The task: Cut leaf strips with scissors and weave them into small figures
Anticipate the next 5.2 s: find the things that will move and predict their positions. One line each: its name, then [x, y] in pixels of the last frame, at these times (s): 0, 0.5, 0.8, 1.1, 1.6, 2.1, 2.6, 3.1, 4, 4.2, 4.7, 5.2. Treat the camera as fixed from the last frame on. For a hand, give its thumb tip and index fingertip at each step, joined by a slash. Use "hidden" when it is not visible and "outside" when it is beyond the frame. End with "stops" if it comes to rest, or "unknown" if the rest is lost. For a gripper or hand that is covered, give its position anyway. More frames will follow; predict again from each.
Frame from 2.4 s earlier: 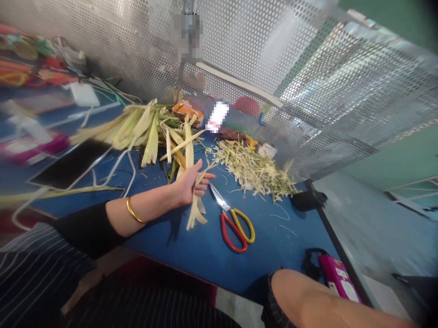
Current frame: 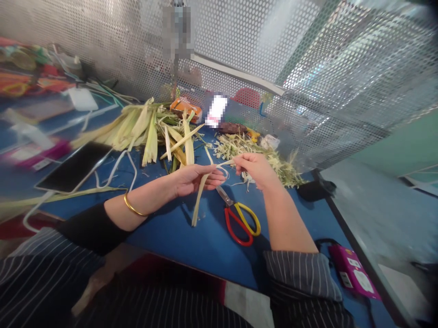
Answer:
pale leaf strips being woven: [209, 173] [206, 168] [205, 167] [205, 165] [202, 166] [202, 170] [201, 162] [203, 159] [210, 174] [215, 178] [196, 163] [201, 163]
left hand: [216, 168]/[222, 173] [214, 163]/[220, 169] [211, 160]/[217, 166] [212, 161]/[218, 167] [208, 154]/[213, 157] [212, 159]/[215, 163] [205, 152]/[210, 149] [208, 155]/[211, 151] [223, 179]/[226, 182] [224, 180]/[224, 186] [202, 156]/[210, 154] [206, 155]/[213, 156]
right hand: [233, 158]/[232, 163] [217, 169]/[214, 168] [219, 165]/[216, 163] [218, 161]/[216, 163] [219, 167]/[216, 167] [225, 160]/[222, 161] [223, 157]/[222, 160] [218, 164]/[219, 172] [213, 163]/[213, 169] [217, 159]/[220, 164] [201, 184]/[198, 183] [199, 183]/[191, 181]

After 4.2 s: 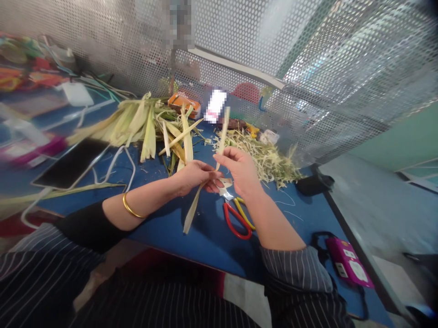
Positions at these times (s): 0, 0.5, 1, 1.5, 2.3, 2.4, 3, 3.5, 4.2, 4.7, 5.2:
pale leaf strips being woven: [214, 173] [195, 158] [200, 158] [212, 154] [210, 158] [212, 160] [215, 165] [213, 163] [216, 159] [216, 158] [218, 163]
left hand: [224, 175]/[223, 181] [201, 151]/[209, 149] [205, 150]/[212, 151] [207, 148]/[214, 153] [204, 147]/[207, 153] [209, 152]/[210, 159] [221, 169]/[220, 177] [213, 162]/[216, 167] [212, 161]/[216, 164] [212, 163]/[218, 164] [215, 165]/[218, 168]
right hand: [216, 154]/[219, 159] [201, 179]/[197, 178] [199, 178]/[190, 177] [221, 151]/[217, 157] [223, 161]/[214, 154] [223, 161]/[215, 153] [224, 156]/[223, 164] [222, 157]/[222, 153] [239, 144]/[231, 150] [230, 152]/[232, 162] [229, 161]/[233, 168]

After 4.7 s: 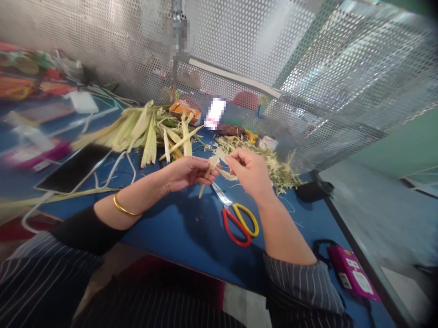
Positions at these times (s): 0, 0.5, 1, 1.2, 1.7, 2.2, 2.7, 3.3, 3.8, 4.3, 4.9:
pale leaf strips being woven: [215, 164] [216, 169] [216, 171] [217, 172] [214, 174] [214, 185] [218, 189] [221, 192] [220, 191] [215, 174] [216, 179]
left hand: [210, 168]/[216, 170] [214, 170]/[217, 174] [216, 174]/[218, 178] [216, 175]/[217, 180] [218, 177]/[218, 181] [221, 191]/[218, 195] [219, 195]/[217, 201] [222, 197]/[228, 204] [220, 197]/[228, 202] [216, 178]/[224, 179] [223, 186]/[224, 190]
right hand: [228, 158]/[230, 167] [227, 166]/[231, 174] [224, 169]/[228, 176] [227, 170]/[229, 179] [219, 166]/[213, 165] [215, 180]/[217, 182] [216, 161]/[218, 166] [228, 153]/[225, 159] [222, 155]/[220, 154] [221, 170]/[215, 169] [220, 164]/[217, 172]

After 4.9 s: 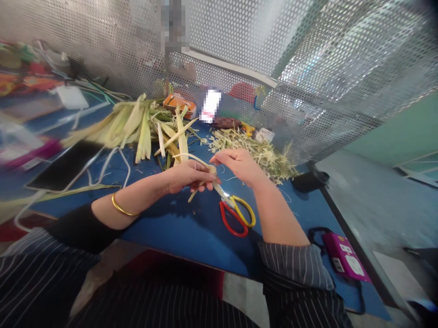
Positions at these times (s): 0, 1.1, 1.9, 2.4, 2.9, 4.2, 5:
pale leaf strips being woven: [211, 172] [199, 150] [202, 153] [199, 156] [205, 167] [207, 164] [206, 154]
left hand: [218, 178]/[220, 183] [206, 151]/[210, 149] [206, 152]/[211, 149] [208, 155]/[209, 159] [214, 161]/[213, 173] [209, 154]/[217, 163] [208, 153]/[212, 153]
right hand: [215, 157]/[212, 165] [200, 163]/[204, 171] [214, 163]/[218, 167] [215, 167]/[214, 171] [209, 155]/[212, 159] [219, 152]/[222, 161] [220, 153]/[218, 155]

